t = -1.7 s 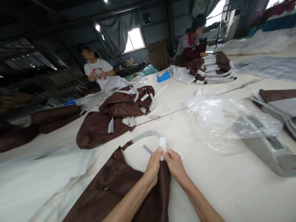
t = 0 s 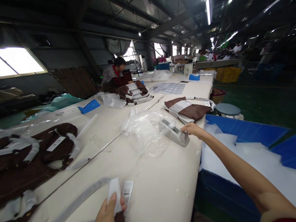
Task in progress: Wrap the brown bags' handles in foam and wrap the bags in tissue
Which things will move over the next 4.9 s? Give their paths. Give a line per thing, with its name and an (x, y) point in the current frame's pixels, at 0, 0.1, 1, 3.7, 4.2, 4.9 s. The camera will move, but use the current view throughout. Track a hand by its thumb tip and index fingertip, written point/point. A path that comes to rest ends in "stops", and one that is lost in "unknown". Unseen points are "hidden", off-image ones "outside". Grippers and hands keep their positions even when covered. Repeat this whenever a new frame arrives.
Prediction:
brown handbag: hidden (120, 220) outside outside hidden outside
small white foam wrap: hidden (114, 193) (114, 195) (119, 198) (126, 194) (126, 191)
right hand: (181, 129)/(183, 132) (181, 131)/(182, 133) (191, 139)/(197, 141) (112, 197)/(119, 202) (110, 203)/(118, 204) (123, 180)/(125, 187)

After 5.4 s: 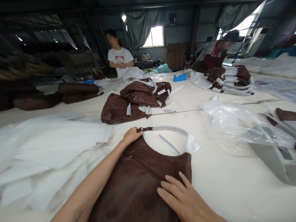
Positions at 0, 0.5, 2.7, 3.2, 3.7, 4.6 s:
brown handbag: (139, 185) (144, 170) (165, 170) (156, 171) (142, 190) (141, 181)
small white foam wrap: hidden hidden hidden hidden (205, 153) (155, 138)
left hand: (143, 131)/(139, 130) (142, 128)/(142, 132) (158, 140)/(155, 137) (155, 137)/(155, 136) (152, 138)/(155, 137) (152, 140)/(153, 137)
right hand: (169, 213)/(156, 190) (183, 184)/(184, 190) unknown

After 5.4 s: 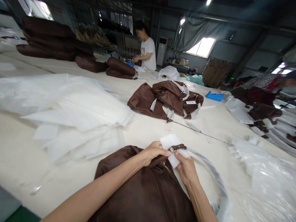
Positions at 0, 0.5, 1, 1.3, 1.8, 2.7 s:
brown handbag: (141, 191) (138, 199) (135, 208) (150, 202) (150, 198) (155, 195)
small white foam wrap: (172, 150) (174, 153) (176, 156) (180, 154) stops

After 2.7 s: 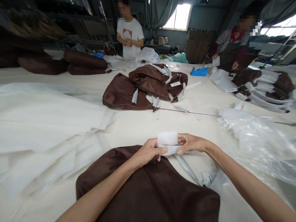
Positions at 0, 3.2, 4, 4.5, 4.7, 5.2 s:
brown handbag: (148, 191) (176, 184) (149, 190) (148, 196) (150, 195) (153, 191)
small white foam wrap: (168, 143) (166, 136) (172, 142) (169, 142) (168, 142) (166, 144)
left hand: (169, 150)/(168, 150) (180, 142)/(171, 146) (173, 145)/(169, 149) (170, 142)/(166, 149) (169, 141)/(167, 148) (171, 143)/(173, 140)
right hand: (178, 154)/(168, 143) outside (174, 147)/(175, 155) (173, 150)/(172, 154) (170, 147)/(169, 149) (170, 147)/(169, 146)

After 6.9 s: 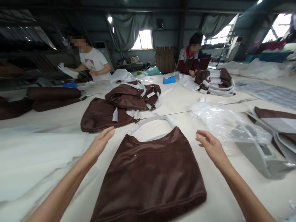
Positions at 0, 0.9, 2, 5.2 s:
brown handbag: (150, 176) (155, 172) (160, 160) (151, 173)
left hand: (116, 131)/(116, 130) (122, 164)/(121, 155) (165, 117)/(167, 122) unknown
right hand: (196, 137)/(195, 134) (174, 126)/(175, 127) (174, 135)/(176, 133) outside

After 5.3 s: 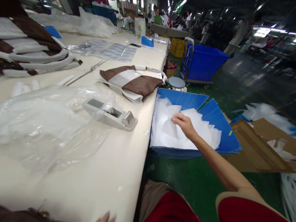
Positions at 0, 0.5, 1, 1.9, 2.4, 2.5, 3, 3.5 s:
brown handbag: (25, 215) (25, 215) (25, 215) (25, 215) (25, 215) (25, 215) (25, 215) outside
long white tissue strip: (170, 126) outside outside outside hidden hidden hidden (86, 173)
right hand: (171, 121)/(170, 124) outside outside (104, 208)/(116, 196) unknown

